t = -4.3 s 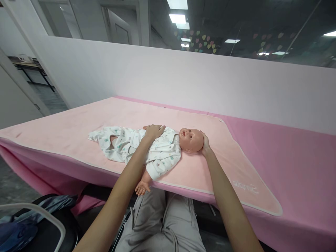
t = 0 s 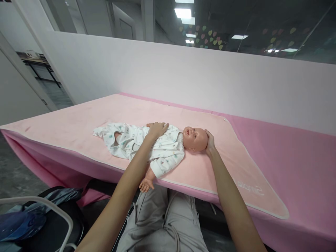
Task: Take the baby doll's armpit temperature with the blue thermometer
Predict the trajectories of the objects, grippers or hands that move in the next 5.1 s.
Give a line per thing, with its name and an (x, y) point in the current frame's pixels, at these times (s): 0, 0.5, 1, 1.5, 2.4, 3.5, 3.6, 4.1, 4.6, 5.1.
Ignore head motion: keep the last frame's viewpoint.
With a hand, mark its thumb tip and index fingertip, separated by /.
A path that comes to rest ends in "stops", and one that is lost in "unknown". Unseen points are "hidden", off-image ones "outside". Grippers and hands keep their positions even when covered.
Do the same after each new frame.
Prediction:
blue-capped thermometer: hidden hidden hidden hidden hidden (188, 120) (207, 114) (187, 160) hidden hidden
left hand: (167, 127)/(167, 128) (175, 135)/(178, 127) (170, 128)/(172, 125) (168, 128)/(172, 130) (168, 126)/(170, 130) (168, 123)/(172, 124) (168, 122)/(173, 126) (174, 138)/(176, 137) (174, 135)/(176, 135) (173, 133)/(174, 133)
right hand: (205, 129)/(195, 130) (206, 129)/(195, 130) (206, 129)/(195, 131) (206, 129)/(196, 131) (168, 132)/(168, 135) (183, 113)/(176, 124) (196, 108)/(182, 123) (187, 160)/(187, 161) (181, 145)/(175, 143) (173, 138)/(169, 138)

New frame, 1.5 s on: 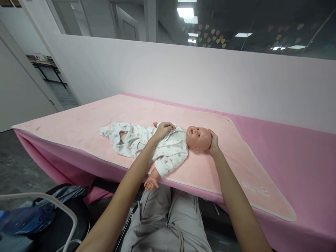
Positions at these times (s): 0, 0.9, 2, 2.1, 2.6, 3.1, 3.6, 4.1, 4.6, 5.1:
blue-capped thermometer: hidden hidden (192, 119) (211, 113) (191, 160) hidden hidden hidden hidden hidden
left hand: (171, 128)/(175, 130) (172, 126)/(174, 129) (171, 123)/(176, 123) (172, 122)/(176, 126) (178, 138)/(179, 137) (177, 135)/(180, 135) (176, 133)/(177, 133) (176, 135)/(178, 136) (176, 138)/(178, 137) (176, 138)/(177, 137)
right hand: (209, 129)/(199, 130) (171, 131)/(172, 134) (188, 113)/(180, 123) (201, 108)/(186, 123) (190, 159)/(190, 161) (184, 144)/(178, 143) (177, 138)/(172, 137) (177, 137)/(174, 135) stops

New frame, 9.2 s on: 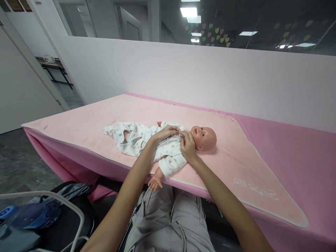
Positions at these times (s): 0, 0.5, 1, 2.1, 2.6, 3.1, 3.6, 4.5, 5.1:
left hand: (178, 134)/(181, 134) (179, 134)/(181, 134) (178, 134)/(182, 134) (180, 134)/(183, 133) (180, 135)/(183, 133) (180, 135)/(183, 133) (170, 127)/(170, 128) (166, 142)/(171, 139) (166, 141)/(169, 139)
right hand: (183, 138)/(178, 133) (184, 138)/(178, 134) (183, 137)/(178, 134) (180, 137)/(178, 133) (181, 138)/(178, 133) (181, 138)/(178, 133) (171, 142)/(168, 136) (171, 141)/(171, 142) (171, 139)/(170, 141)

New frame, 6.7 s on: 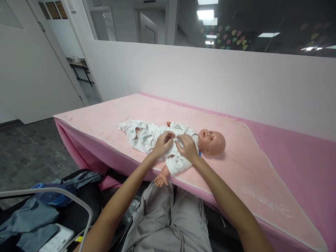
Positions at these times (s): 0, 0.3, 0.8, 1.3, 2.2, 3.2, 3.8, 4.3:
blue-capped thermometer: (201, 155) (201, 155) (201, 155) (201, 155) (201, 155) (214, 171) (220, 166) (277, 184)
left hand: (172, 139)/(175, 136) (164, 142)/(166, 139) (163, 144)/(167, 140) (163, 143)/(165, 142) (163, 143)/(165, 142) stops
right hand: (177, 142)/(175, 138) (177, 141)/(175, 138) (166, 142)/(166, 143) (167, 141)/(167, 144) (172, 142)/(168, 140) (212, 162)/(213, 171) (246, 147)/(225, 165) (229, 174)/(222, 164)

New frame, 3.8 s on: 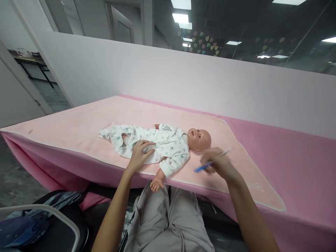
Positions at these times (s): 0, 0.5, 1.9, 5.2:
blue-capped thermometer: (211, 162) (254, 168) (195, 159) (193, 163)
right hand: (229, 142)/(214, 160) (219, 167)/(212, 159) (187, 171)/(192, 157) unknown

